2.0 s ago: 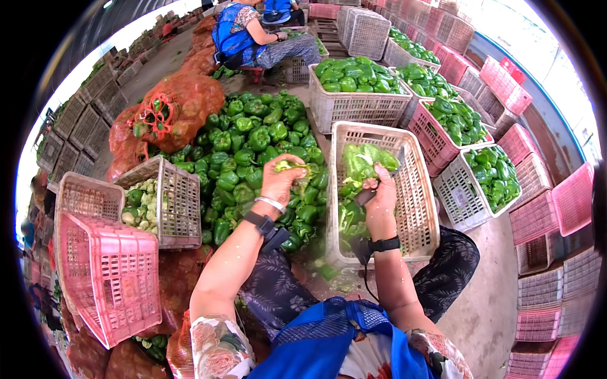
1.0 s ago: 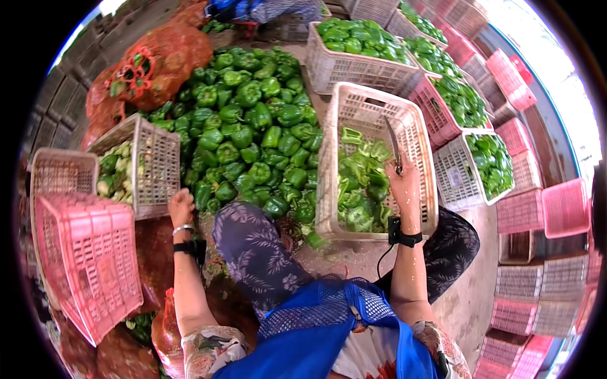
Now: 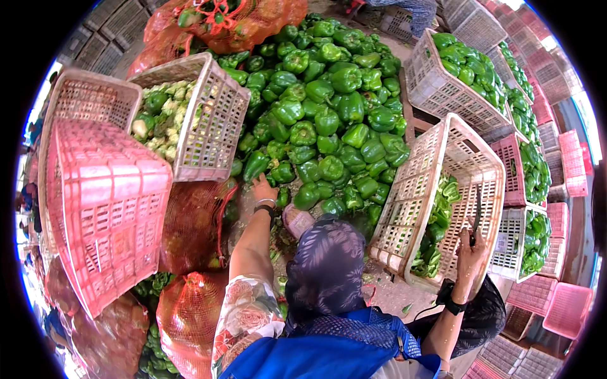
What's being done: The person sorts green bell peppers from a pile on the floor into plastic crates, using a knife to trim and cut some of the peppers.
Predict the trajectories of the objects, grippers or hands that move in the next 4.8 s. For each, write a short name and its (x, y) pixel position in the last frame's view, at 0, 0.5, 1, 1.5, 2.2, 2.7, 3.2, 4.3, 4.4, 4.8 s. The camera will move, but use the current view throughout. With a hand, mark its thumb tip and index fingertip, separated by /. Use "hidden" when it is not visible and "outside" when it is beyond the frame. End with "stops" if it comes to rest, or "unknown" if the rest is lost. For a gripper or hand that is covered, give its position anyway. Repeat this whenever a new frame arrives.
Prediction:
knife: (476, 214) (469, 206) (477, 200) (483, 196) (505, 194) (463, 217) (464, 199) hidden hidden (500, 222)
green bell pepper: hidden (259, 172) (326, 116) (472, 182) (463, 191) (462, 188) (476, 211) (457, 223) (454, 223) (457, 235)
green pepper half: hidden hidden (432, 192) (465, 191) (484, 182) hidden hidden hidden hidden hidden
left hand: (276, 189)/(261, 174) (256, 174)/(255, 168) (297, 126)/(293, 86) (463, 175)/(460, 155) (457, 196)/(462, 175) (458, 205)/(462, 165) (467, 219)/(481, 194) (460, 238)/(466, 214) (455, 238)/(461, 217) (461, 246)/(470, 222)
right hand: (466, 232)/(468, 226) (468, 224)/(471, 222) (416, 200)/(428, 195) (475, 198)/(475, 198) (493, 195)/(493, 194) (455, 236)/(467, 216) (453, 226)/(463, 213) (449, 229)/(469, 214) (444, 230)/(462, 217) (470, 237)/(471, 227)

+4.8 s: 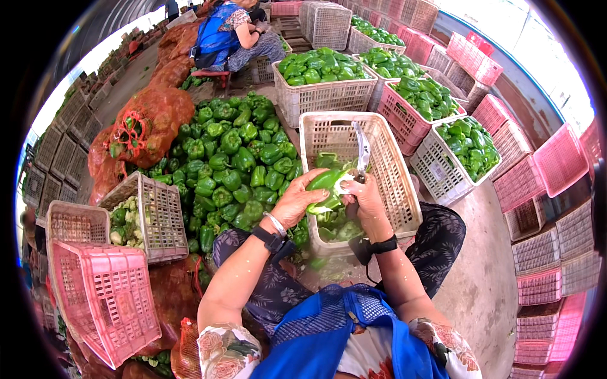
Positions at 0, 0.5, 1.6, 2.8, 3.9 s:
knife: (362, 153) hidden (371, 149) (335, 162) hidden
large green bell pepper: hidden hidden (253, 238) (225, 198) (276, 153)
pale pepper core: (345, 183) (384, 155) hidden hidden hidden
left hand: (328, 193)/(331, 172) (336, 181)/(322, 156) (236, 244)/(229, 240) (215, 198)/(214, 190) (284, 175)/(262, 142)
right hand: (342, 183)/(342, 176) (390, 161)/(389, 162) (363, 167)/(363, 169) (326, 186)/(321, 175) (323, 169)/(320, 141)

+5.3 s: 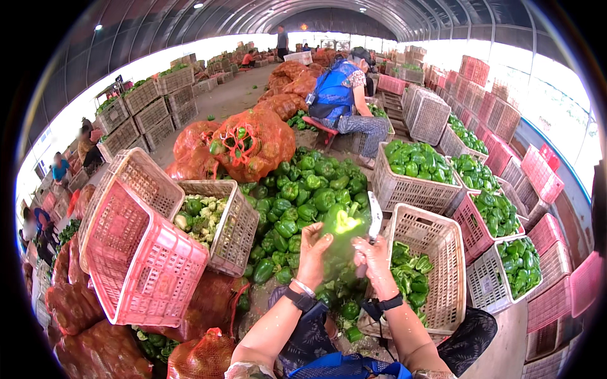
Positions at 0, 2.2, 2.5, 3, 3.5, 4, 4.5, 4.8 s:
knife: (374, 223) hidden (387, 241) (405, 245) (443, 263) (400, 261) (400, 240) (414, 238)
large green bell pepper: (343, 226) (357, 247) (363, 262) (366, 274) (347, 251) (369, 266) (372, 266) (384, 264)
pale pepper core: hidden hidden hidden hidden (348, 234) (379, 256) (385, 255) (399, 254)
left hand: (334, 241)/(321, 226) (353, 248)/(346, 225) (362, 263)/(360, 238) (358, 261)/(365, 245) (334, 236)/(357, 228) (365, 246)/(378, 240) (377, 254)/(382, 242) (387, 251)/(388, 239)
right hand: (355, 239)/(360, 240) (365, 264)/(379, 225) (372, 269)/(377, 238) (379, 276)/(382, 253) (399, 275)/(415, 252) (386, 268)/(396, 246) (377, 266)/(386, 252) (389, 255)/(397, 245)

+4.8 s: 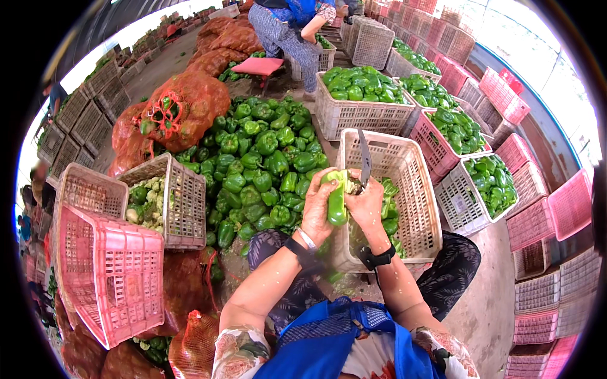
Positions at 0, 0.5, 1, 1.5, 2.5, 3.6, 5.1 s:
knife: (364, 163) (427, 163) (437, 165) (415, 172) (341, 149) (372, 187) (421, 200)
large green bell pepper: (336, 197) (349, 201) (377, 186) hidden hidden hidden hidden
green bell pepper: hidden hidden (249, 249) (249, 249) (249, 249) (257, 235) (378, 175)
pale pepper core: (351, 184) (402, 166) (407, 174) (396, 187) hidden hidden hidden
left hand: (335, 183)/(335, 169) (351, 189)/(351, 173) (375, 166)/(375, 154) (390, 186)/(388, 177) (241, 270)/(240, 269) (257, 238)/(249, 233) (373, 174)/(367, 166)
right hand: (340, 186)/(347, 174) (397, 171)/(401, 164) (412, 188)/(411, 171) (396, 195)/(405, 181) (332, 175)/(325, 163) (364, 210)/(359, 199) (455, 184)/(444, 171)

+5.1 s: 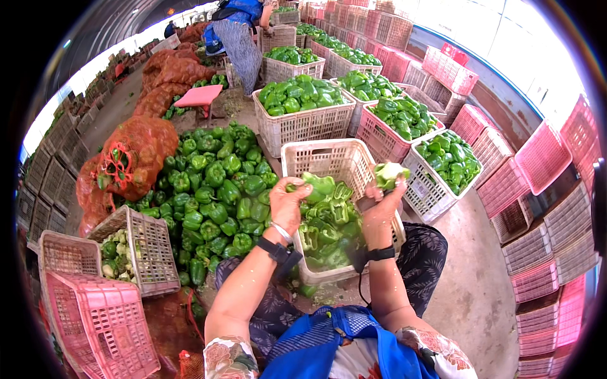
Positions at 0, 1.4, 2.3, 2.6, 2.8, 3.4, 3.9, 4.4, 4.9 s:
knife: (368, 201) (376, 177) (372, 183) (366, 180) (363, 181) (360, 182) (368, 178) hidden hidden
green bell pepper: (316, 188) (347, 191) hidden hidden hidden hidden hidden hidden hidden
pale pepper core: (389, 174) (358, 187) (357, 187) (335, 193) (334, 198) (332, 205) (284, 173) hidden hidden
left hand: (312, 186)/(305, 180) (323, 198)/(321, 183) (329, 200)/(328, 183) (337, 203)/(337, 188) (337, 208)/(336, 194) (335, 214)/(333, 201) (278, 179)/(274, 173) (150, 213)/(144, 197) (318, 280)/(332, 277)
right hand: (401, 175)/(387, 165) (364, 186)/(363, 178) (365, 187)/(362, 187) (347, 194)/(346, 189) (344, 195)/(342, 193) (342, 197)/(343, 196) (357, 201)/(361, 196) (345, 206)/(345, 200) (339, 218)/(340, 210)

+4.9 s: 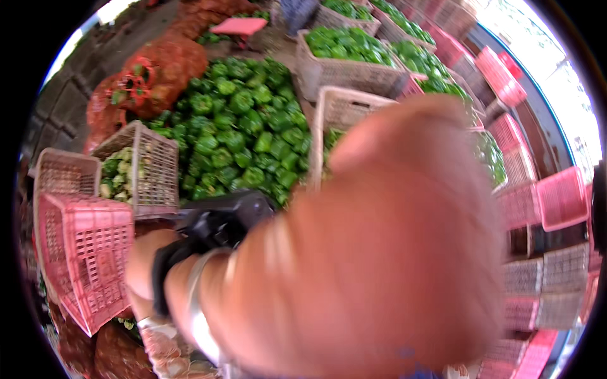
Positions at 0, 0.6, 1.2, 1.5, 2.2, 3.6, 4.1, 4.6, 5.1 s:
knife: hidden hidden (371, 162) (370, 162) (378, 168) (363, 147) (365, 132) (385, 148) (387, 150)
green bell pepper: hidden hidden hidden hidden hidden (265, 112) (335, 150) (364, 151) (343, 134)
left hand: (403, 232)/(425, 232) (448, 309)/(459, 311) (440, 307)/(445, 308) (434, 313)/(439, 312) (409, 323)/(416, 319) (256, 115)/(260, 114) (322, 119)/(340, 135) (356, 181)/(365, 128) (353, 156)/(338, 117)
right hand: (367, 177)/(370, 169) (365, 178)/(368, 169) (367, 180)/(370, 172) (368, 178)/(369, 170) (371, 178)/(373, 171) (363, 163)/(359, 154) (334, 169)/(347, 129) (366, 176)/(369, 162) (367, 171)/(380, 149)

